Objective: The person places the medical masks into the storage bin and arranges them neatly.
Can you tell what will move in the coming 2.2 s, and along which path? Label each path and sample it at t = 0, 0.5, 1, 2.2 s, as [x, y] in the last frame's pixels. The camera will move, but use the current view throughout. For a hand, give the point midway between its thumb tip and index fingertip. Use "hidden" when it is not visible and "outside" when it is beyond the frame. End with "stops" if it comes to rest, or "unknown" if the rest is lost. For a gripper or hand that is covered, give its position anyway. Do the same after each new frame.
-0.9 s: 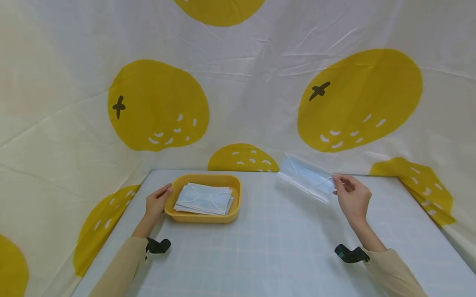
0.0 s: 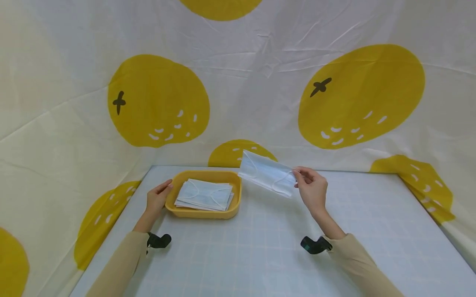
light blue medical mask: [267, 174] [247, 176] [227, 183] [204, 191]
right hand: [294, 170] [273, 172] [252, 177] [223, 181]

